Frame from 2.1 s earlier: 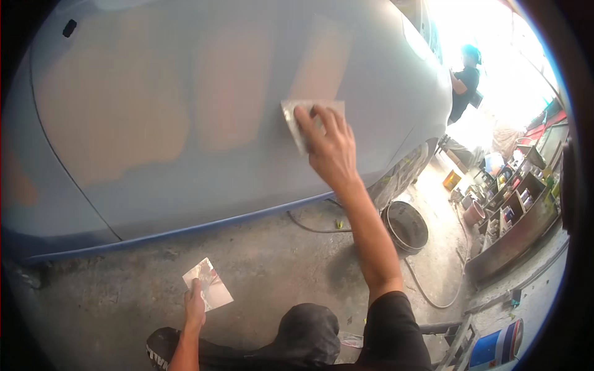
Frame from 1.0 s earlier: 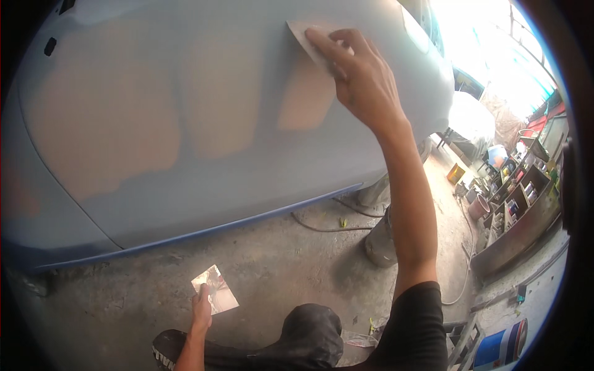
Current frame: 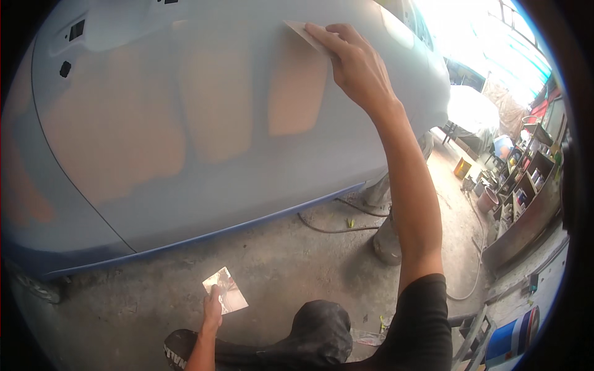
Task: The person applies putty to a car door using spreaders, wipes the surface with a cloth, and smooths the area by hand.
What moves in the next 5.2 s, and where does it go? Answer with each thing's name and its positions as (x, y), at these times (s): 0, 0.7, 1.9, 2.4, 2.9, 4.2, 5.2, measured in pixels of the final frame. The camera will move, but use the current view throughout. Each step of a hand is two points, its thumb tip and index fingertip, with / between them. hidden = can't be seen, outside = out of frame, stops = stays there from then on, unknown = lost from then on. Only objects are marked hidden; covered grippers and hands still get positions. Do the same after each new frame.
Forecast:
metal putty spreader: (309, 36) (301, 126) (284, 246) (275, 265) (273, 277) (320, 35) (298, 152)
metal spreader with putty blob: (226, 291) (237, 267) (216, 275) (215, 318) (225, 314) (249, 277) (253, 285)
left hand: (211, 285)/(221, 289) (218, 263)/(234, 255) (205, 272)/(210, 264) (201, 313)/(210, 308) (215, 305)/(222, 303) (240, 273)/(249, 271) (237, 275)/(247, 271)
right hand: (340, 52)/(311, 29) (312, 140)/(288, 116) (302, 262)/(290, 244) (292, 277)/(281, 264) (292, 286)/(279, 275) (349, 51)/(325, 29) (306, 163)/(289, 143)

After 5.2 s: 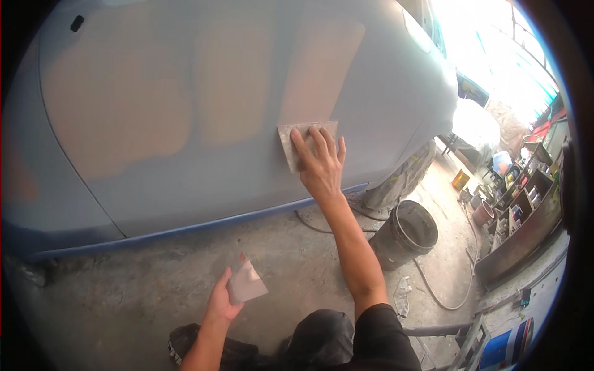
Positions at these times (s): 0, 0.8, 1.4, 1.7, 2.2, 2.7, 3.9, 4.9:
metal putty spreader: (304, 142) (269, 250) (266, 279) (257, 270) (315, 263) (285, 263) (316, 265) (346, 252)
metal spreader with putty blob: (245, 280) (245, 270) (224, 269) (226, 281) (224, 280) (228, 283) (253, 271) (274, 255)
left hand: (229, 269)/(239, 265) (235, 267)/(248, 274) (197, 261)/(215, 251) (204, 271)/(218, 261) (213, 273)/(222, 275) (209, 270)/(221, 267) (239, 271)/(243, 266) (265, 255)/(266, 250)
right hand: (312, 154)/(297, 131) (291, 269)/(259, 261) (268, 292)/(245, 279) (276, 290)/(245, 275) (319, 279)/(311, 260) (306, 276)/(289, 261) (331, 269)/(320, 263) (359, 260)/(349, 248)

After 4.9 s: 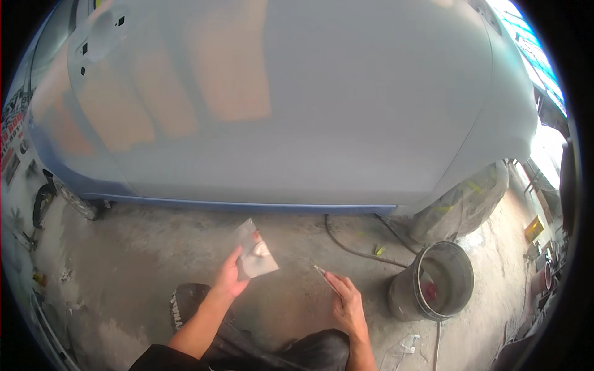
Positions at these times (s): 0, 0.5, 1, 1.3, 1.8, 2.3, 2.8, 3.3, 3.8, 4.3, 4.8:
metal putty spreader: (325, 278) (312, 247) (279, 254) (296, 188) (321, 113) outside (309, 112) (271, 234) (290, 213) (369, 1) (485, 132)
metal spreader with putty blob: (252, 250) (257, 204) (231, 204) (243, 227) (225, 226) (242, 236) (241, 238) (237, 227) (217, 220) (237, 228) (234, 232)
left hand: (239, 246)/(250, 243) (233, 203)/(257, 196) (207, 201)/(230, 197) (218, 219)/(238, 213) (209, 221)/(227, 212) (230, 231)/(244, 227) (229, 233)/(242, 228) (223, 230)/(236, 220) (199, 217)/(217, 211) (222, 222)/(235, 218) (223, 223)/(232, 220)
right hand: (338, 293)/(330, 275) (310, 269)/(300, 247) (301, 273)/(276, 255) (306, 218)/(283, 175) (352, 139)/(321, 104) outside (311, 122)/(296, 100) (280, 256)/(262, 229) (315, 232)/(291, 213) (390, 14)/outside (490, 135)/(486, 124)

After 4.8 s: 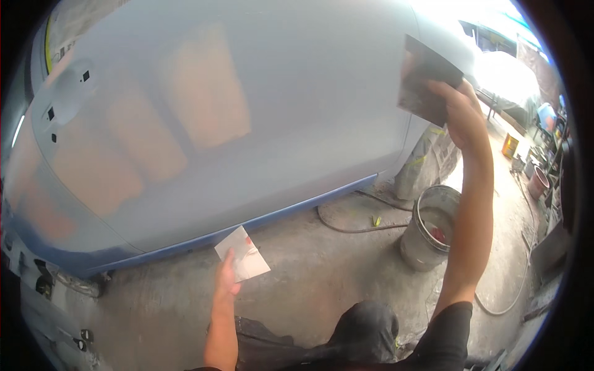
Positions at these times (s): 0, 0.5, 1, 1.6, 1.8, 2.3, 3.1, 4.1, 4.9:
metal putty spreader: (429, 80) (331, 49) (280, 38) (316, 118) (288, 33) (289, 49) (299, 35) (268, 20) (307, 139)
metal spreader with putty blob: (242, 254) (260, 254) (260, 262) (263, 261) stops
left hand: (229, 250)/(236, 245) (249, 250)/(256, 246) (249, 256)/(257, 254) (250, 257)/(259, 253) (251, 254)/(259, 251) (251, 258)/(260, 256) (251, 254)/(260, 250) (249, 255)/(258, 251) (254, 256)/(263, 254)
right hand: (434, 81)/(428, 73) (368, 64)/(347, 47) (311, 41)/(283, 33) (331, 127)/(312, 111) (317, 40)/(289, 24) (318, 61)/(282, 41) (324, 41)/(298, 25) (303, 21)/(272, 14) (331, 142)/(304, 126)

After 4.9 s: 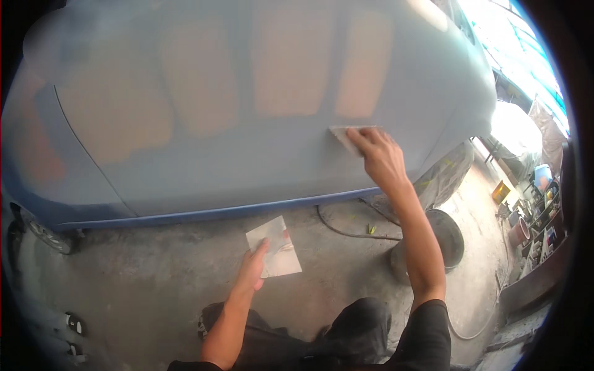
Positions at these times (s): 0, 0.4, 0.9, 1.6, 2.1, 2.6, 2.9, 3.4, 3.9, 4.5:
metal putty spreader: (352, 138) (377, 15) (362, 58) (388, 69) (374, 41) (351, 142) (351, 207) (407, 110) (382, 11) (369, 108)
metal spreader with putty blob: (274, 248) (272, 246) (271, 250) (275, 248) (274, 248) (276, 248) (281, 244) (293, 249) (287, 247) (286, 248)
left hand: (265, 241)/(271, 241) (264, 239)/(271, 238) (262, 243)/(268, 240) (265, 241)/(271, 240) (263, 242)/(271, 241) (263, 242)/(273, 237) (272, 244)/(275, 237) (283, 244)/(290, 238) (279, 243)/(285, 236) (277, 244)/(282, 237)
right hand: (372, 146)/(354, 125) (404, 30)/(382, 11) (384, 75)/(362, 47) (407, 87)/(389, 61) (399, 59)/(374, 34) (363, 153)/(346, 132) (356, 226)/(350, 200) (415, 131)/(398, 101) (409, 26)/(383, 9) (375, 124)/(360, 99)

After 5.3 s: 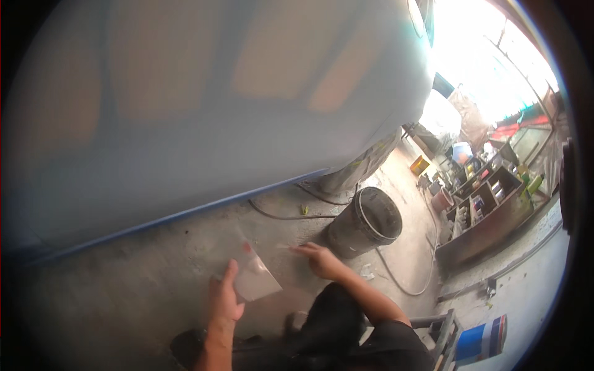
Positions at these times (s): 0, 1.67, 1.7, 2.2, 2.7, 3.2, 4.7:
metal putty spreader: (291, 249) (314, 259) (314, 258) (314, 258) (313, 257) (335, 225) (385, 49)
metal spreader with putty blob: (251, 270) (259, 259) (260, 258) (266, 261) (262, 280) (273, 223) (274, 247)
left hand: (229, 261)/(232, 255) (250, 249)/(244, 250) (253, 249)/(247, 250) (265, 252)/(260, 254) (260, 273)/(259, 274) (271, 218)/(266, 214) (258, 243)/(265, 252)
right hand: (313, 263)/(294, 247) (331, 264)/(316, 255) (332, 263)/(317, 255) (329, 260)/(316, 255) (328, 267)/(317, 253) (344, 238)/(337, 221) (401, 72)/(390, 46)

